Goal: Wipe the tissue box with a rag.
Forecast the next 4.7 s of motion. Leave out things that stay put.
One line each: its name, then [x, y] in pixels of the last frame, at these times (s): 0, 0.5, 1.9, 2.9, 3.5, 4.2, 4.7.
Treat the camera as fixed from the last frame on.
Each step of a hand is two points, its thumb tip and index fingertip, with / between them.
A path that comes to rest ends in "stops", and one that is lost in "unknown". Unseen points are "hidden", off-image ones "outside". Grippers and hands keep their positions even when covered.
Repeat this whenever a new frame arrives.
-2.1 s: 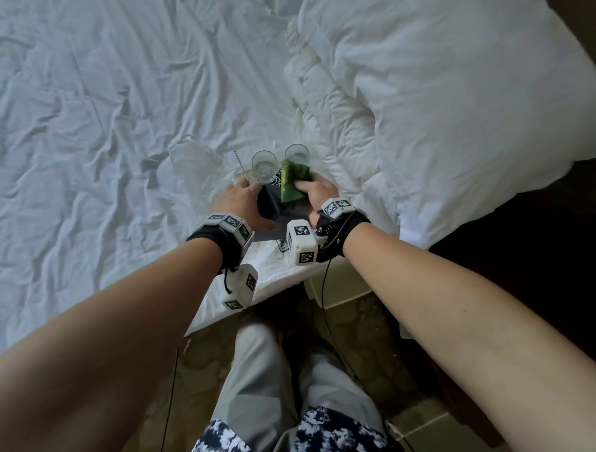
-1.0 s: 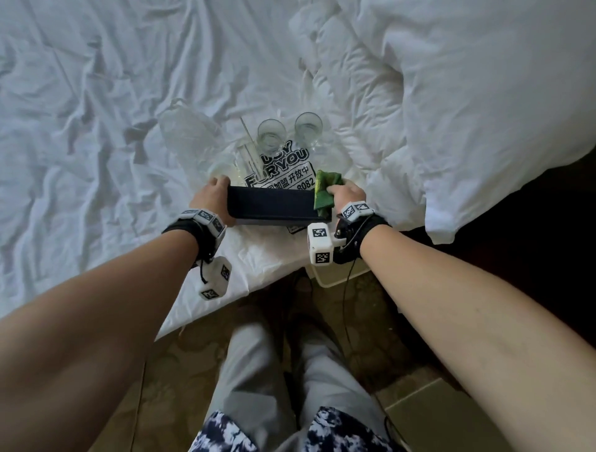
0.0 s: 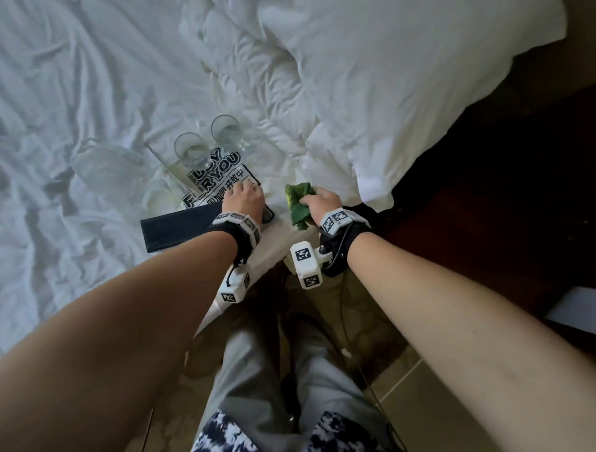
dark blue tissue box: [205, 224] [232, 206] [208, 223] [196, 222] [200, 212] stops
green rag: [299, 203] [289, 186] [253, 190] [220, 205] [249, 182] [206, 194] [228, 173]
left hand: [263, 214]/[254, 190] [238, 222]/[214, 180] [222, 234]/[192, 205] [215, 233]/[182, 208] [203, 231]/[180, 198] [210, 229]/[180, 195] [205, 231]/[176, 191]
right hand: [302, 200]/[298, 193] [290, 185]/[285, 178] [249, 189]/[255, 185] [211, 203]/[214, 192] [248, 177]/[251, 178] [202, 190]/[203, 178] [227, 170]/[224, 171]

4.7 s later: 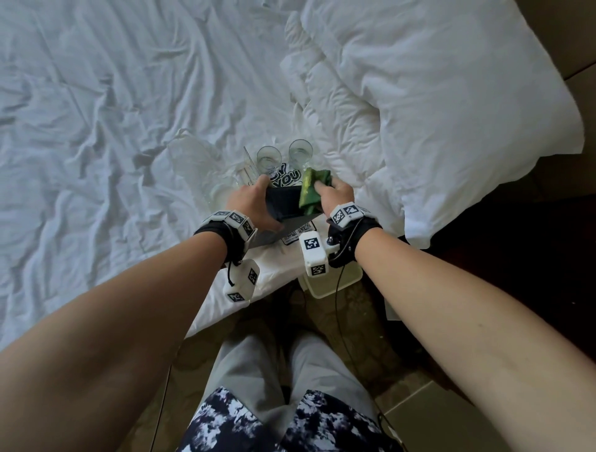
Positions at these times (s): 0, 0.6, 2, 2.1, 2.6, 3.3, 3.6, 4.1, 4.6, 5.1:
dark blue tissue box: [281, 212] [275, 214] [304, 214] [308, 211] [300, 213] [288, 215] [296, 213] [292, 215] [289, 215] [284, 218]
green rag: [313, 188] [306, 189] [350, 194] [350, 192] [343, 217] [322, 209] [316, 207] [328, 213] [304, 205] [307, 204]
left hand: [283, 228]/[267, 191] [269, 231]/[257, 195] [296, 223]/[290, 178] [292, 223]/[288, 179] [287, 230]/[273, 196] [270, 230]/[259, 204] [283, 226]/[273, 199] [270, 234]/[258, 206] [275, 234]/[265, 206] [269, 238]/[258, 208]
right hand: [313, 185]/[310, 185] [307, 184]/[305, 184] [348, 189]/[347, 190] [349, 187]/[348, 189] [351, 214]/[345, 211] [324, 207]/[318, 207] [317, 204]/[313, 201] [335, 211]/[331, 210] [307, 204]/[301, 200] [303, 203]/[299, 197]

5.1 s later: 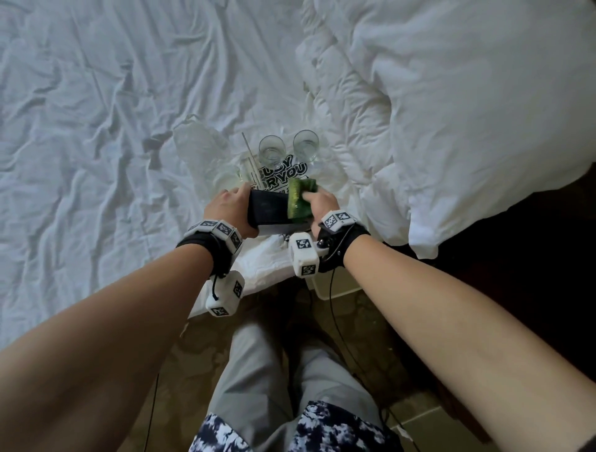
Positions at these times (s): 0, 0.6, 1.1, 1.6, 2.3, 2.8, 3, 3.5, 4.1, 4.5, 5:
dark blue tissue box: [273, 211] [277, 208] [276, 218] [279, 206] [277, 215] [263, 215] [280, 209] [298, 202] [288, 213] [290, 208] [287, 208]
green rag: [300, 198] [296, 199] [274, 196] [317, 166] [322, 198] [350, 214] [349, 210] [348, 202] [340, 194] [345, 182] [345, 197]
left hand: [255, 230]/[246, 197] [264, 224]/[256, 196] [267, 226]/[254, 196] [265, 227]/[254, 196] [257, 225]/[255, 198] [305, 233]/[310, 197] [313, 227]/[305, 193] [299, 218]/[289, 186] [286, 240]/[286, 199] [294, 233]/[282, 216] [310, 236]/[304, 216]
right hand: [295, 196]/[292, 190] [289, 200]/[288, 194] [269, 193]/[264, 186] [319, 166]/[315, 157] [325, 197]/[323, 191] [350, 214]/[349, 209] [347, 207]/[348, 206] [349, 205]/[344, 204] [343, 192]/[336, 193] [346, 178]/[342, 181] [347, 195]/[342, 191]

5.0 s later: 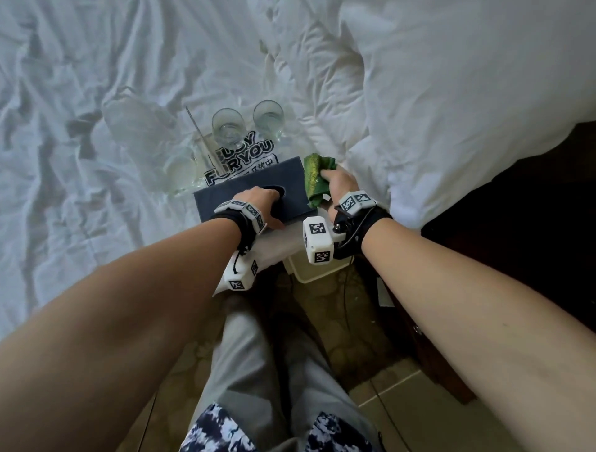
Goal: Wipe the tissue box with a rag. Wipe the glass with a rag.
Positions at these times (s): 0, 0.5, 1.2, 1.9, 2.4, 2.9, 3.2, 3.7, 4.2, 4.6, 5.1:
dark blue tissue box: [253, 194] [253, 211] stops
green rag: [318, 179] [283, 190] [204, 197] [201, 190] [170, 99] hidden hidden hidden hidden hidden hidden
clear glass ashtray: [181, 171] [181, 171] [181, 173] [172, 166] [135, 89] hidden hidden hidden hidden hidden hidden
left hand: [282, 224]/[274, 202] [239, 214]/[234, 205] [182, 204]/[167, 155] [166, 200]/[159, 141] [127, 156]/[109, 21] unknown
right hand: [319, 176]/[314, 172] [280, 184]/[276, 179] [199, 191]/[198, 185] [198, 184]/[198, 180] [150, 71]/[156, 79] unknown

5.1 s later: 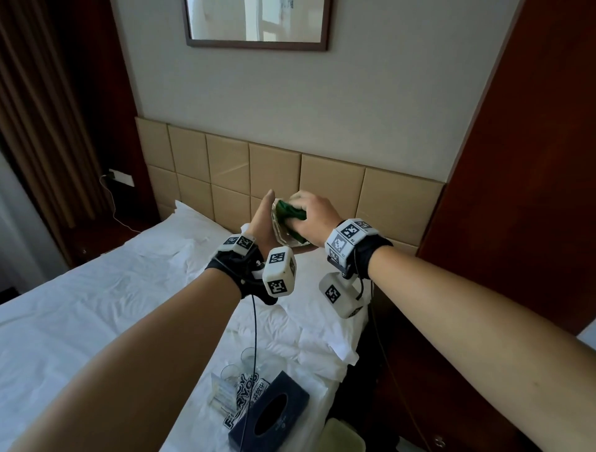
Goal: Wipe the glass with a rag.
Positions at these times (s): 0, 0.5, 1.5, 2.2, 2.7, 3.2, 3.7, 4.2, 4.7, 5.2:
green rag: [292, 219] [306, 239] [309, 226] [323, 247] [322, 235] [330, 217] [317, 213] [312, 224] [331, 238] [302, 229]
clear glass ashtray: [290, 223] [296, 228] [300, 226] [312, 232] [318, 226] [303, 223] [308, 218] [309, 223] [290, 232] [270, 240]
left hand: [275, 192]/[308, 210] [280, 197]/[308, 214] [285, 196]/[313, 216] [304, 210]/[320, 226] [312, 198]/[328, 211] [285, 195]/[310, 204] [288, 189]/[322, 202] [290, 190]/[325, 209] [277, 199]/[300, 214] [255, 211]/[280, 224]
right hand: [287, 220]/[282, 213] [312, 238]/[293, 243] [314, 227]/[304, 215] [316, 245]/[307, 234] [328, 237]/[313, 227] [326, 210]/[323, 204] [317, 207]/[317, 207] [309, 225]/[298, 218] [329, 232]/[309, 210] [305, 229]/[295, 207]

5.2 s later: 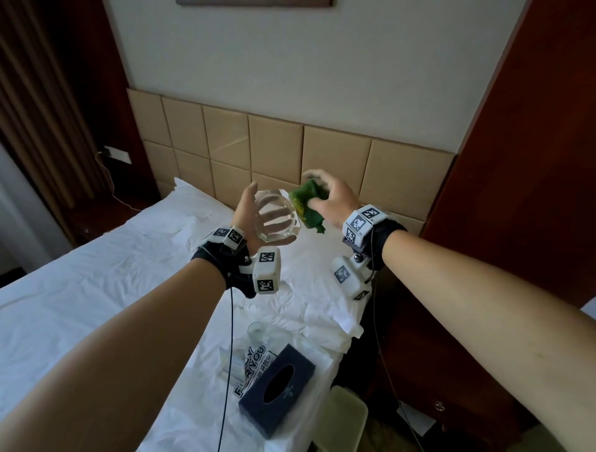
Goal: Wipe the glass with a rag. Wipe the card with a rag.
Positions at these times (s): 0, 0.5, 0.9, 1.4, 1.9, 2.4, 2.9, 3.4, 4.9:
green rag: [308, 204] [296, 228] [303, 239] [269, 301] [241, 359] [233, 390] [235, 403] [244, 393] [267, 263]
clear glass ashtray: [276, 215] [285, 232] [264, 252] [233, 306] [213, 366] [213, 397] stops
card in clear acrylic stand: [231, 367] [231, 367] [231, 367] [231, 367] [231, 367] [231, 367] [231, 367] [231, 367] [233, 266]
left hand: [259, 185]/[286, 198] [272, 202]/[298, 218] [252, 228]/[272, 237] [219, 286]/[240, 297] [222, 363]/[198, 354] [219, 411]/[196, 386] [221, 416]/[198, 393] [213, 378]/[205, 365] [218, 246]/[223, 266]
right hand: [312, 204]/[301, 180] [294, 226]/[287, 217] [307, 232]/[290, 227] [248, 293]/[253, 301] [218, 355]/[228, 360] [217, 382]/[225, 386] [225, 395]/[228, 396] [233, 385]/[233, 389] [255, 244]/[255, 251]

